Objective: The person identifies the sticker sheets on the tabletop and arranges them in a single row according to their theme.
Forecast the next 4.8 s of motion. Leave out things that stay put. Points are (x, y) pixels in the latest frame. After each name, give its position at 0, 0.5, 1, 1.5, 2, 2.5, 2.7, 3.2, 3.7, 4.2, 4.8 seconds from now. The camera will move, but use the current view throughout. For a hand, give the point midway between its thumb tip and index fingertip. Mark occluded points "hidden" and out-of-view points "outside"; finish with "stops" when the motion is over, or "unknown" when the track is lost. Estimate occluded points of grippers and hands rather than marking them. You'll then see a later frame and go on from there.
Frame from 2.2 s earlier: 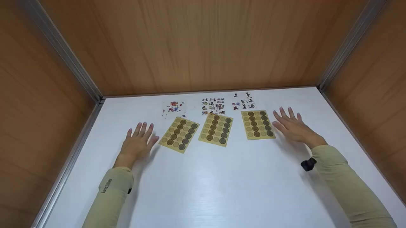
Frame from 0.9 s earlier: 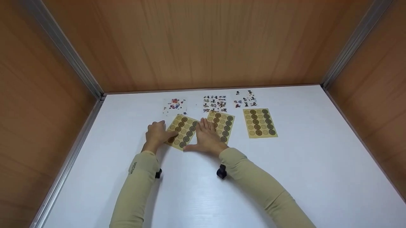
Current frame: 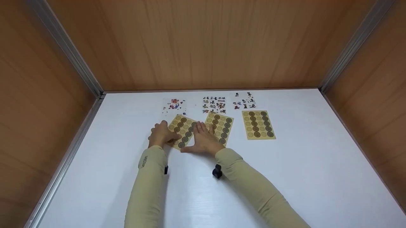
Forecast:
tan sheet of round stickers: (181, 132) (180, 133) (180, 132) (181, 132) (179, 130) (179, 130) (176, 130) (188, 135) (189, 137) (183, 136) (155, 138)
left hand: (171, 132) (171, 133) (171, 131) (172, 130) (168, 126) (165, 132) (160, 134) (171, 140) (173, 143) (168, 140) (141, 140)
right hand: (186, 136) (185, 137) (185, 137) (185, 137) (185, 136) (183, 136) (185, 133) (195, 134) (196, 138) (189, 135) (166, 135)

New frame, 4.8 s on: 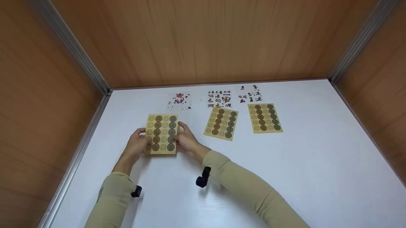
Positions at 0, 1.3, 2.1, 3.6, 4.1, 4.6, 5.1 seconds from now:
tan sheet of round stickers: (161, 134) (147, 139) stops
left hand: (147, 136) (138, 140) (136, 140) (207, 120) (212, 126) (212, 124) (212, 122)
right hand: (171, 130) (153, 143) (152, 146) (227, 119) (229, 123) stops

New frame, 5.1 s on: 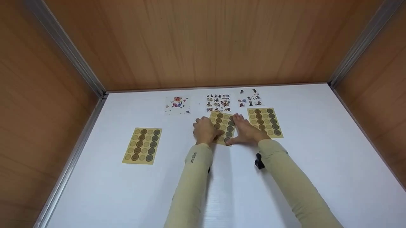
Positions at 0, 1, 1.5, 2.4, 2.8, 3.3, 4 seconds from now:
tan sheet of round stickers: (221, 129) (222, 128) (222, 127) (222, 125) (222, 126) (221, 127) (226, 121)

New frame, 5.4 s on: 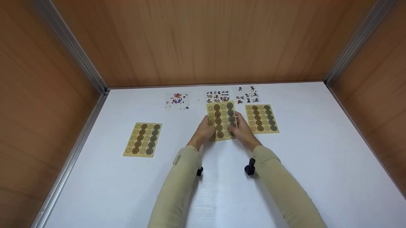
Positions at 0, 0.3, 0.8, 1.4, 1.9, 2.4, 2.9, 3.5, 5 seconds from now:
tan sheet of round stickers: (222, 120) (213, 119) (194, 129) (185, 139) (179, 141) stops
left hand: (213, 125) (202, 123) (182, 129) (173, 136) (167, 138) stops
right hand: (227, 118) (221, 115) (203, 120) (193, 136) (189, 141) (187, 144) stops

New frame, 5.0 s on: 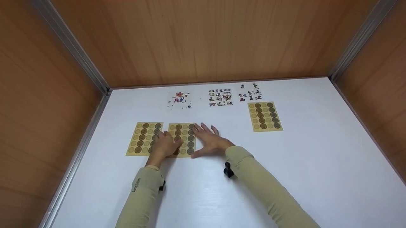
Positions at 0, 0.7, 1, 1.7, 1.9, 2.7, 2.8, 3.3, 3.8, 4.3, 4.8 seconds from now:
tan sheet of round stickers: (265, 117) (265, 117) (265, 117) (265, 117) (265, 117) (263, 125) (263, 125) (263, 126) (263, 126) (263, 126) (261, 123)
left hand: (169, 136) (168, 134) (182, 126) (251, 123) (252, 123) (251, 125) (251, 126) (252, 127) (252, 127) (252, 128) (250, 125)
right hand: (189, 142) (193, 141) (208, 132) (284, 114) (283, 118) (271, 126) (270, 128) (270, 128) (270, 128) (273, 124) (263, 122)

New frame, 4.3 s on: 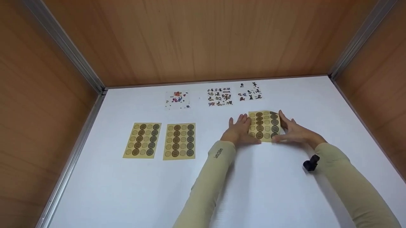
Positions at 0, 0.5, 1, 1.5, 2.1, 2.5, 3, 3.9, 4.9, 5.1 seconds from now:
tan sheet of round stickers: (264, 127) (262, 123) (258, 125) (249, 124) (231, 131) (229, 136) (220, 143) stops
left hand: (252, 129) (250, 126) (248, 131) (235, 127) (215, 133) (212, 136) (204, 140) (205, 144) (213, 152) (213, 152)
right hand: (273, 124) (264, 122) (258, 125) (252, 125) (236, 134) (233, 138) (236, 136) (224, 149) stops

